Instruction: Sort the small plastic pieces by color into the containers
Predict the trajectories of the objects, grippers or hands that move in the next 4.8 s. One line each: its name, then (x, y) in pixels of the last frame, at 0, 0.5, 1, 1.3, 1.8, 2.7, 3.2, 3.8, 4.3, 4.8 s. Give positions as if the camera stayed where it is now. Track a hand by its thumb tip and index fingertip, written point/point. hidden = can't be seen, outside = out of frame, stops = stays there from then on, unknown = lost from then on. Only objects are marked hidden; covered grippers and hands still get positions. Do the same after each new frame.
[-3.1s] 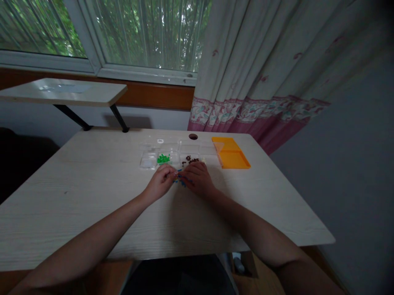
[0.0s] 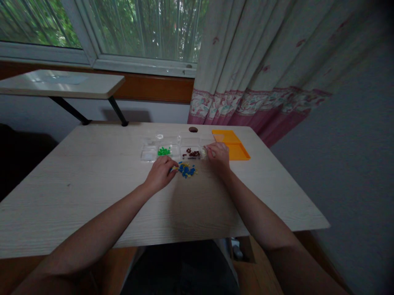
small white plastic piece: hidden (177, 168) (177, 163) (178, 162) (181, 160) (206, 151) hidden hidden hidden hidden
left hand: (176, 170)/(179, 167) (177, 169)/(177, 170) (176, 162)/(175, 167) (176, 161)/(176, 166) (176, 161)/(178, 165) (179, 170)/(182, 167) (180, 172)/(183, 170) (180, 172)/(180, 171) (179, 169)/(180, 170) (179, 176)/(179, 176)
right hand: (207, 148)/(205, 148) (205, 148)/(203, 149) (183, 166)/(180, 162) (180, 167)/(176, 163) (185, 163)/(181, 162) (207, 151)/(206, 153) stops

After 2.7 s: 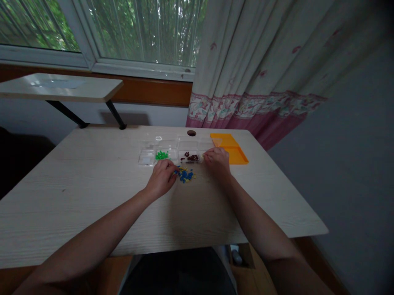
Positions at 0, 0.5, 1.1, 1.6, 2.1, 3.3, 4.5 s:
small white plastic piece: hidden hidden hidden hidden (177, 177) (175, 167) (204, 153)
left hand: (177, 174)/(180, 171) (178, 177)/(181, 174) (178, 176)/(178, 175) (177, 173)/(178, 174) (177, 180)/(177, 180) (175, 167)/(174, 171) (174, 170)/(178, 168)
right hand: (205, 155)/(204, 157) (205, 154)/(204, 156) (204, 155)/(203, 156) (204, 155)/(203, 156) (205, 154)/(204, 155) (180, 171)/(176, 169) (207, 151)/(205, 154)

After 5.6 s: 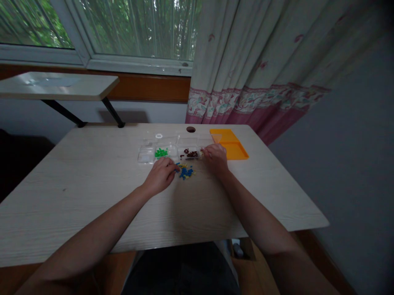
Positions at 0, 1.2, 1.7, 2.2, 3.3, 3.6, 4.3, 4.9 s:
small white plastic piece: hidden hidden (174, 164) (174, 163) (205, 149) hidden hidden hidden
left hand: (173, 172)/(179, 171) (178, 173)/(177, 173) (174, 162)/(172, 169) (174, 163)/(171, 171) (172, 165)/(175, 163) (175, 171)/(181, 164) stops
right hand: (203, 149)/(203, 153) (202, 149)/(202, 153) (180, 168)/(176, 164) (177, 170)/(174, 168) (207, 148)/(205, 150) (207, 148)/(205, 149) (186, 167)/(185, 166) (189, 160)/(187, 161)

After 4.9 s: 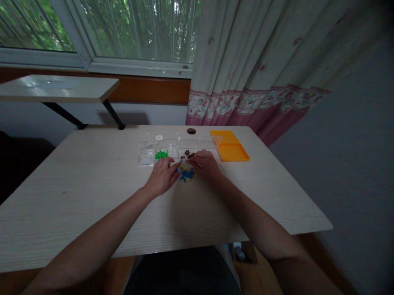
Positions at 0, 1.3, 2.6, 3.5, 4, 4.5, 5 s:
small white plastic piece: hidden hidden hidden (176, 164) (176, 166) (177, 165) (190, 156)
left hand: (179, 173)/(181, 164) (178, 174)/(180, 171) (179, 174)/(179, 174) (175, 165)/(175, 169) (176, 166)/(176, 172) (176, 166)/(177, 170) (177, 169)/(182, 162)
right hand: (190, 162)/(188, 162) (195, 158)/(194, 158) (203, 150)/(203, 152) (185, 166)/(183, 164) (179, 171)/(177, 170) (181, 169)/(178, 168) (192, 158)/(191, 158)

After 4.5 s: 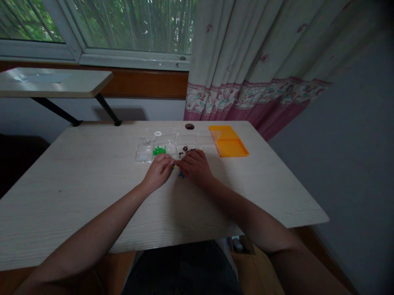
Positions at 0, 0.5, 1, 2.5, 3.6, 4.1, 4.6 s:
small white plastic piece: (175, 161) (188, 152) (203, 148) hidden hidden hidden hidden
left hand: (174, 162)/(175, 166) (175, 166)/(180, 158) (181, 177)/(187, 168) (177, 173)/(183, 167) stops
right hand: (179, 165)/(177, 165) (190, 154)/(189, 154) (206, 146)/(206, 148) (199, 150)/(199, 152) (198, 152)/(197, 154) (206, 147)/(205, 149) (192, 168)/(189, 167)

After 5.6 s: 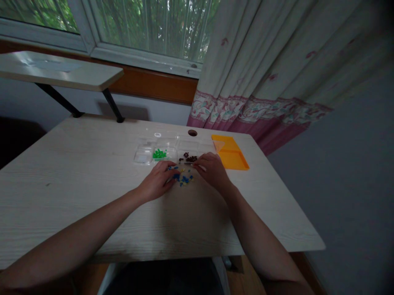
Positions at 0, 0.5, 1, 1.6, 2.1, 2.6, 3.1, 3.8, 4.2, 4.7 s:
small white plastic piece: (192, 166) (207, 157) hidden hidden hidden hidden hidden hidden hidden hidden
small white plastic piece: hidden hidden hidden hidden hidden (172, 171) (172, 171) (179, 167) (204, 153) hidden
left hand: (175, 180)/(180, 174) (175, 179)/(180, 174) (174, 180)/(180, 174) (176, 185)/(182, 182) (175, 180)/(178, 180) (174, 173)/(172, 173) (171, 169)/(170, 171) (173, 170)/(173, 173) (173, 171)/(175, 171) (175, 179)/(180, 176)
right hand: (195, 166)/(194, 167) (209, 157)/(208, 159) (186, 173)/(185, 169) (189, 166)/(189, 166) (214, 151)/(212, 152) (210, 154)/(209, 154) (173, 177)/(174, 174) (180, 169)/(179, 168) (206, 154)/(204, 154) (207, 153)/(205, 152)

